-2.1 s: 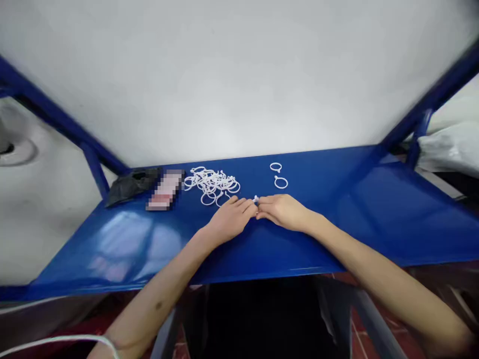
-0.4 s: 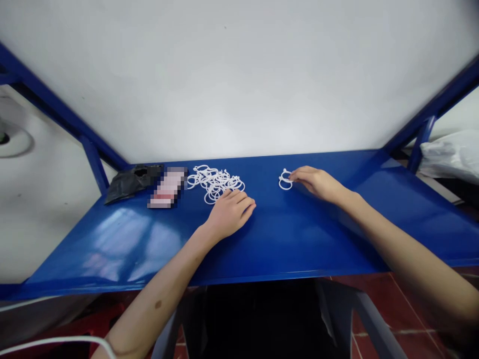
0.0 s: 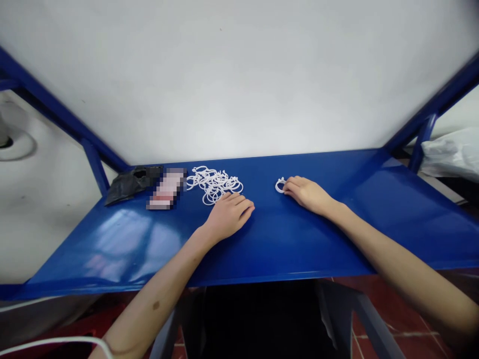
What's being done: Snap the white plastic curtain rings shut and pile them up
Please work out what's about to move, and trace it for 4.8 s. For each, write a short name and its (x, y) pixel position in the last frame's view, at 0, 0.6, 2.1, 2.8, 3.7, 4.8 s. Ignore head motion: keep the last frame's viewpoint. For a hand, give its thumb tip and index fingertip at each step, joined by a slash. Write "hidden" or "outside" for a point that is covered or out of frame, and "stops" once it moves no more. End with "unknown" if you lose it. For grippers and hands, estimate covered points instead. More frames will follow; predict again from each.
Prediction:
white plastic curtain ring: (281, 183) (255, 201) hidden hidden hidden hidden
white plastic curtain ring: (281, 187) (259, 199) hidden hidden hidden hidden
left hand: (253, 207)/(252, 208) (261, 210)/(254, 214) (264, 226)/(267, 212) (264, 226)/(267, 212) (264, 225)/(267, 214) (236, 192)/(236, 192)
right hand: (285, 191)/(284, 193) (265, 207)/(265, 211) (280, 198)/(278, 187) (280, 198)/(278, 188) (280, 198)/(277, 188) (278, 198)/(274, 190)

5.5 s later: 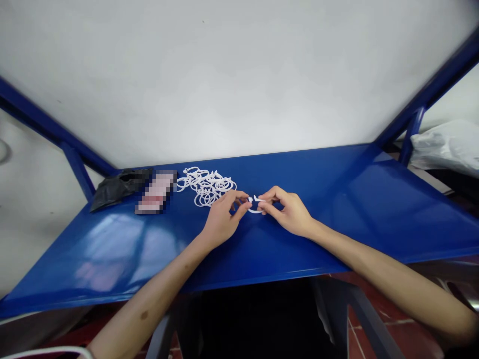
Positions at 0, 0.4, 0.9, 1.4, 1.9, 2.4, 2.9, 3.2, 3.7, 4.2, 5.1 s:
white plastic curtain ring: (255, 205) (253, 212) (263, 207) (292, 185) stops
white plastic curtain ring: hidden hidden hidden hidden (255, 206) (258, 213) (257, 217) (273, 195) (293, 180) stops
white plastic curtain ring: hidden hidden hidden hidden hidden hidden hidden hidden hidden (253, 203) (252, 213)
left hand: (250, 203)/(248, 201) (248, 208)/(249, 213) (247, 203)/(247, 197) (223, 189)/(222, 191) (257, 217)/(257, 220) (252, 207)/(252, 210) (252, 211)/(254, 217) (234, 192)/(235, 188) (229, 192)/(229, 192) (257, 215)/(257, 218) (245, 208)/(248, 214)
right hand: (260, 205)/(261, 202) (258, 210)/(259, 214) (263, 200)/(261, 201) (296, 177)/(298, 176) (258, 207)/(257, 202) (260, 208)/(262, 209) (260, 215)/(259, 218) (273, 189)/(269, 189) (295, 173)/(294, 170) (258, 205)/(257, 202) (261, 214)/(256, 218)

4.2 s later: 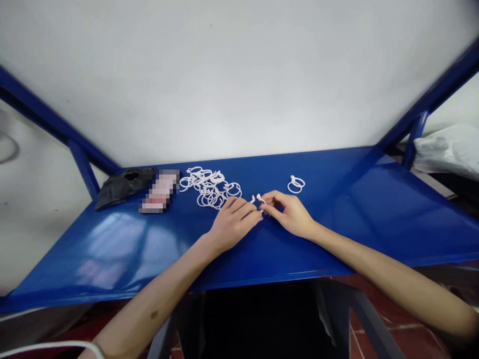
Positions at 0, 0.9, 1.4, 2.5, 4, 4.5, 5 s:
white plastic curtain ring: (257, 203) (257, 214) (285, 184) (288, 180) stops
white plastic curtain ring: hidden hidden hidden (261, 203) (297, 181) stops
white plastic curtain ring: (234, 189) (234, 189) (234, 189) (234, 189) (243, 194) (263, 201) (257, 213)
left hand: (260, 216)/(260, 218) (249, 208)/(251, 214) (239, 201)/(238, 196) (253, 206)/(253, 201) (244, 200)/(244, 200) (255, 209)/(256, 205) (248, 205)/(252, 212)
right hand: (262, 206)/(260, 203) (265, 215)/(260, 218) (286, 178)/(284, 178) (265, 202)/(265, 197) (291, 176)/(291, 175) (268, 200)/(265, 194) (263, 213)/(259, 215)

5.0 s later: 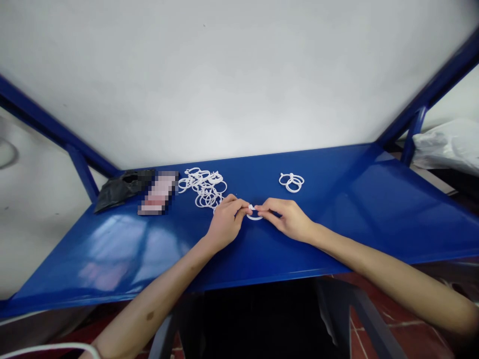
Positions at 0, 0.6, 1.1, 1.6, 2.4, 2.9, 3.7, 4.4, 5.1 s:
white plastic curtain ring: (254, 213) (285, 182) (285, 179) (286, 180) (286, 180) (286, 180) hidden hidden hidden
white plastic curtain ring: hidden (222, 211) (222, 211) (228, 207) (251, 211) (254, 218) (291, 180) hidden hidden
white plastic curtain ring: hidden hidden hidden hidden hidden hidden hidden (254, 186) (263, 190)
left hand: (246, 206)/(250, 212) (212, 196)/(221, 193) (218, 196)/(214, 198) (226, 199)/(225, 200) (248, 205)/(251, 199) (249, 211)/(257, 205) (215, 196)/(215, 194) (251, 186)/(251, 183) (258, 193)/(263, 193)
right hand: (260, 213)/(257, 215) (287, 176)/(284, 175) (284, 179)/(282, 176) (268, 198)/(265, 195) (259, 214)/(249, 208) (263, 221)/(252, 220) (295, 173)/(294, 170) (258, 186)/(260, 187) (266, 192)/(262, 195)

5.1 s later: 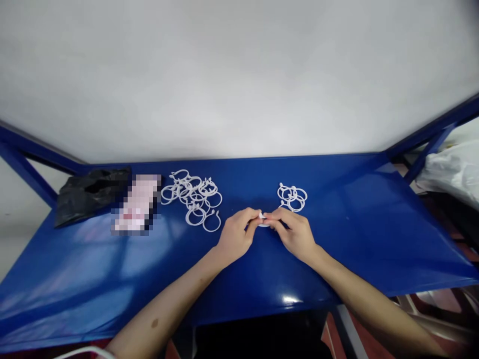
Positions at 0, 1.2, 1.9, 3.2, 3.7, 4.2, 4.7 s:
white plastic curtain ring: (263, 220) (285, 213) (286, 217) stops
white plastic curtain ring: (212, 221) (225, 217) (250, 228) (275, 206) stops
white plastic curtain ring: hidden hidden hidden hidden (252, 223) (248, 231) (248, 237)
left hand: (256, 217)/(261, 217) (233, 225)/(236, 221) (251, 236)/(248, 234) (210, 201)/(211, 198) (249, 237)/(256, 236) (245, 227)/(248, 229) (241, 234)/(247, 240)
right hand: (266, 221)/(261, 223) (292, 205)/(283, 204) (256, 229)/(256, 223) (296, 193)/(295, 193) (258, 232)/(255, 223) (256, 235)/(250, 231) (260, 240)/(248, 241)

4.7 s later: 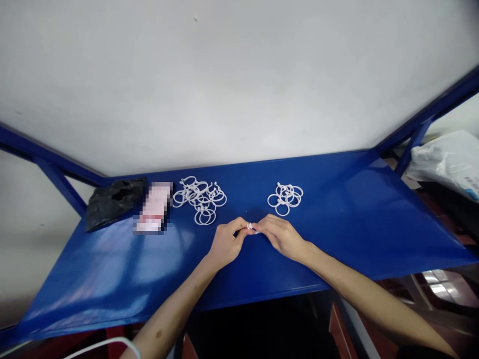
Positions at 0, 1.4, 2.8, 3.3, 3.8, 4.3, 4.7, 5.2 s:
white plastic curtain ring: (251, 228) (277, 190) (278, 191) hidden hidden hidden hidden hidden
white plastic curtain ring: hidden (233, 201) (247, 218) (275, 198) (266, 198) stops
white plastic curtain ring: hidden hidden (223, 205) (225, 206) (251, 214) (251, 217) (248, 224) (266, 207)
left hand: (246, 228)/(251, 233) (234, 211)/(237, 209) (246, 219)/(250, 216) (229, 212)/(231, 213) (251, 227)/(257, 226) (245, 218)/(246, 217) (243, 220)/(246, 224) (236, 214)/(236, 207)
right hand: (262, 230)/(252, 232) (280, 193)/(277, 189) (256, 223)/(247, 220) (280, 193)/(277, 188) (256, 218)/(252, 209) (255, 220)/(252, 214) (255, 225)/(251, 225) (268, 203)/(264, 200)

